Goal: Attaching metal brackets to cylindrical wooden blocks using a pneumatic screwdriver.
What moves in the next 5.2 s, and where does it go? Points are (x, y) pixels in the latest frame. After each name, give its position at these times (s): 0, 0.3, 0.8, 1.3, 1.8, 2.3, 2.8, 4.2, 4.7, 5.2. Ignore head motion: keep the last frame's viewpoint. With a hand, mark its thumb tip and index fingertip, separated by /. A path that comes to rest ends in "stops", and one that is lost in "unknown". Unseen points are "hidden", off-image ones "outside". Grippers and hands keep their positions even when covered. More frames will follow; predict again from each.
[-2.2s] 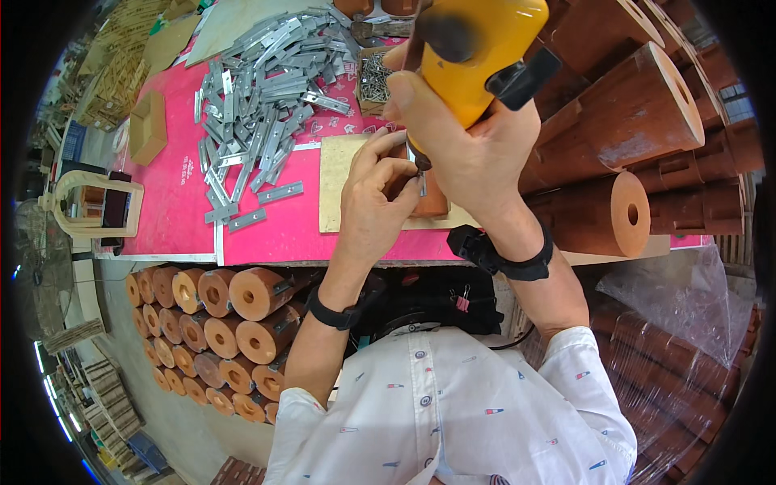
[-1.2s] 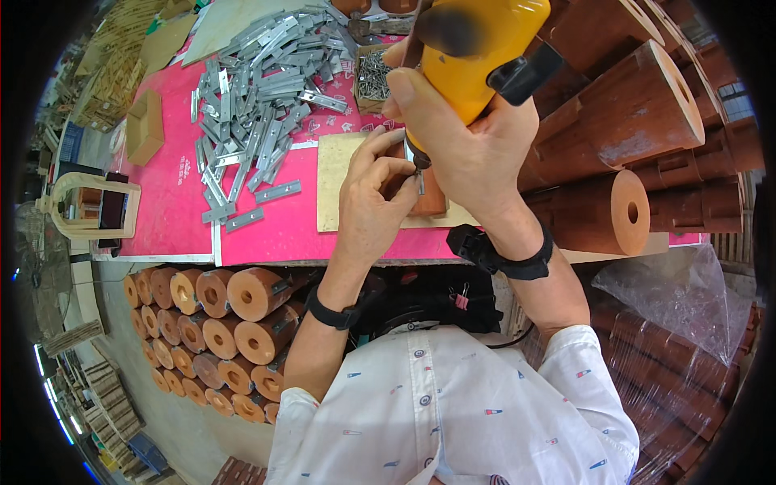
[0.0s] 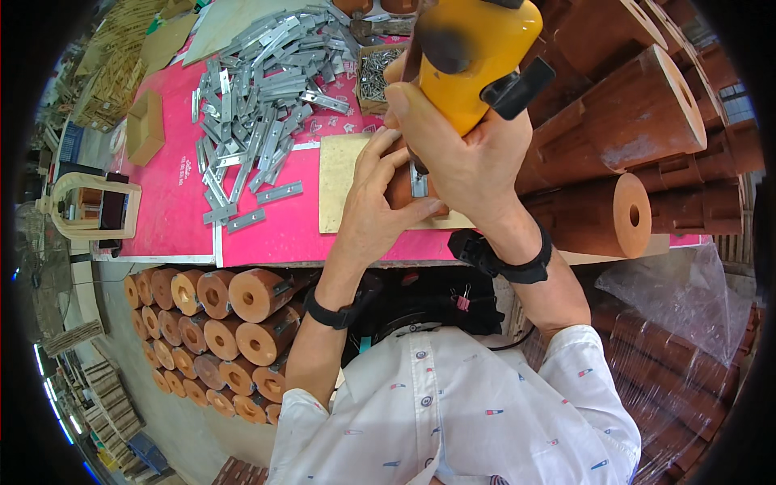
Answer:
yellow pneumatic screwdriver: (467, 73) (467, 71) (460, 79) (547, 96) (518, 79) (536, 81) (518, 79) (511, 112) (516, 121) (519, 114)
cylindrical wooden block with brackets: (417, 184) (417, 183) (418, 185) (424, 171) (406, 169) (209, 299) (201, 431) hidden hidden hidden
left hand: (440, 208)/(418, 150) (444, 209)/(421, 150) (444, 214)/(415, 141) (430, 209)/(440, 145) (397, 220)/(385, 129) (240, 329)/(159, 264) (199, 452)/(203, 430) unknown
right hand: (399, 92)/(411, 68) (386, 111)/(413, 60) (385, 115)/(415, 58) (477, 119)/(513, 74) (453, 109)/(490, 63) (501, 72)/(500, 48) (494, 65)/(494, 43) (455, 135)/(472, 107) (471, 140)/(486, 111) (469, 142)/(485, 107)

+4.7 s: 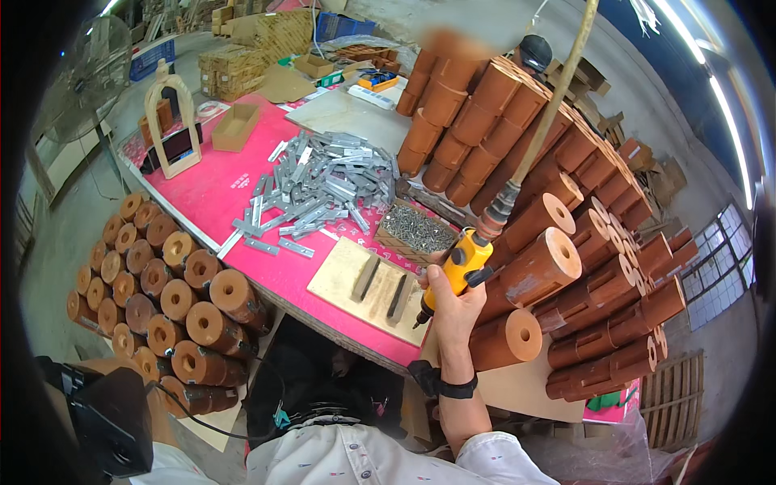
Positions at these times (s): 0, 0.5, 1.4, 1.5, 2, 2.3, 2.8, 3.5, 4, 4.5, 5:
yellow pneumatic screwdriver: (461, 267) (465, 267) (516, 326) (547, 355) (540, 343) (528, 324) (470, 268) (458, 260) (467, 262) stops
grooved cylindrical wooden block: (548, 261) (548, 261) (548, 261) (548, 261) (551, 261) (482, 218) (393, 276) stops
flat metal bracket: hidden hidden hidden hidden hidden hidden (359, 216) (357, 219) (355, 222) (391, 286) (394, 279)
right hand: (432, 268)/(447, 257) (430, 272)/(448, 258) (476, 333)/(504, 303) (504, 358)/(531, 330) (497, 346)/(524, 324) (477, 324)/(505, 300) (436, 268)/(452, 254) (426, 262)/(447, 249) (432, 262)/(451, 252) stops

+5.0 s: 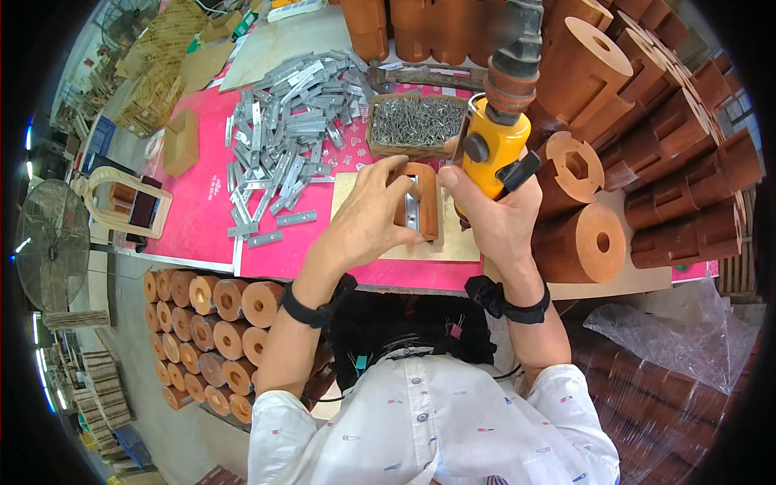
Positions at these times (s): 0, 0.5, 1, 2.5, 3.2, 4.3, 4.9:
yellow pneumatic screwdriver: (492, 150) (493, 143) (504, 130) (458, 93) (428, 79) (448, 98) (446, 102)
small metal screw: hidden hidden (396, 118) (417, 191) hidden hidden hidden
left hand: (415, 241)/(419, 182) (403, 138)/(403, 122) (391, 124)/(388, 121) (411, 198)/(411, 181) (406, 187)/(405, 170) (434, 238)/(409, 163) (433, 237)/(410, 161)
right hand: (440, 175)/(463, 142) (446, 159)/(464, 131) (453, 148)/(471, 121) (395, 103)/(425, 82) (373, 108)/(414, 79) (380, 126)/(413, 81) (395, 120)/(408, 107)

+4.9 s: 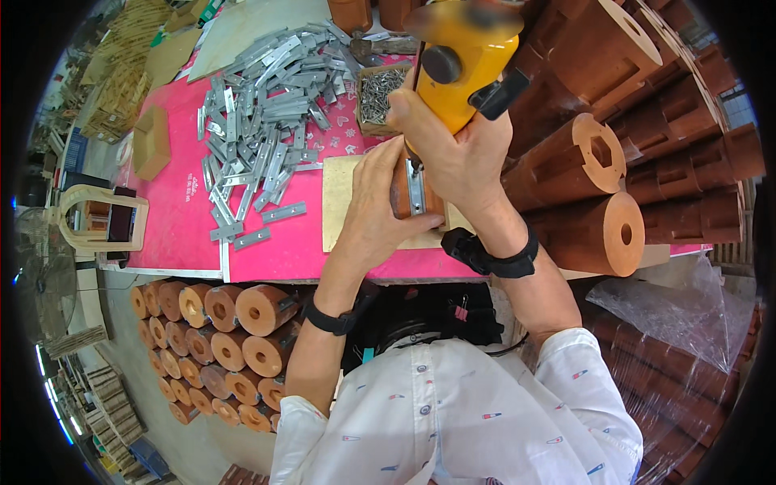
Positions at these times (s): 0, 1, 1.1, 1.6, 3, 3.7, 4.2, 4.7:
yellow pneumatic screwdriver: (458, 76) (512, 81) (518, 83) (531, 89) (440, 81) (442, 92) (468, 100) (481, 111)
grooved cylindrical wooden block: (415, 189) (433, 207) (433, 207) (433, 207) (433, 207) (433, 207) (419, 208) (416, 206)
left hand: (435, 223)/(405, 141) (391, 101)/(389, 97) (390, 99)/(388, 96) (375, 149)/(378, 142) (398, 206)/(395, 178) (403, 206)/(399, 185) (436, 222)/(406, 151) (435, 225)/(402, 150)
right hand: (396, 98)/(411, 83) (449, 96)/(478, 63) (450, 104)/(484, 66) (451, 112)/(482, 78) (375, 135)/(417, 74) (368, 146)/(412, 72) (397, 132)/(419, 99) (402, 139)/(419, 111)

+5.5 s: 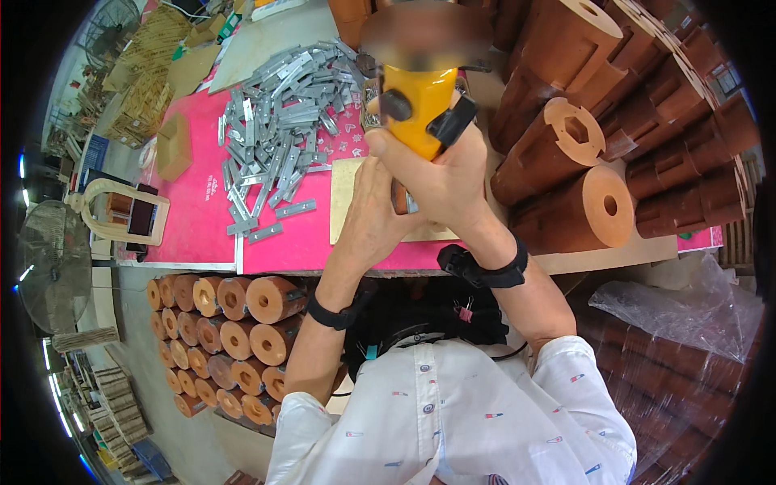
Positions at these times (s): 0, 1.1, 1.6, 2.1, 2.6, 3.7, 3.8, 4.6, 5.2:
yellow pneumatic screwdriver: (416, 107) (484, 94) (475, 93) (478, 94) (482, 90) (489, 88) (494, 85) (453, 54) (433, 59)
flat metal bracket: hidden hidden hidden (392, 160) (411, 196) stops
small metal screw: hidden hidden hidden hidden hidden hidden (385, 100) (412, 174) (409, 179)
left hand: (437, 219)/(408, 150) (402, 239)/(389, 151) (318, 162)/(320, 148) (380, 189)/(394, 168) (414, 235)/(418, 200) (382, 100)/(380, 95) (385, 107)/(384, 99) (409, 189)/(402, 159) (404, 188)/(400, 162)
right hand: (363, 150)/(389, 94) (434, 115)/(443, 86) (424, 121)/(438, 87) (430, 118)/(446, 85) (431, 117)/(444, 83) (439, 110)/(455, 80) (442, 105)/(459, 75) (396, 80)/(404, 56) (371, 91)/(402, 62)

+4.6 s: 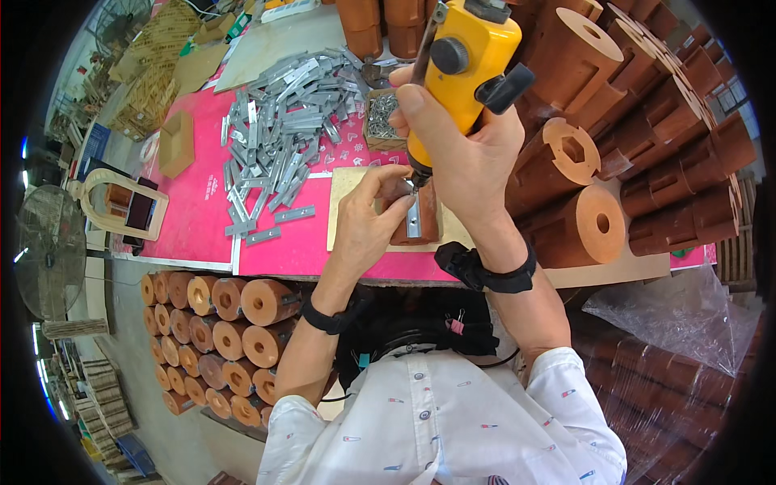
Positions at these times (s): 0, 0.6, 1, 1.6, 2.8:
yellow pneumatic screwdriver: (461, 73) (442, 76) (422, 75) (413, 82) (451, 91)
left hand: (409, 201)/(403, 171) (404, 199)/(402, 173) (399, 190)/(396, 169) (398, 192)/(393, 176) (425, 225)/(411, 165)
right hand: (406, 95)/(414, 72) (382, 104)/(412, 77) (366, 107)/(407, 71) (362, 113)/(405, 73) (396, 116)/(403, 91)

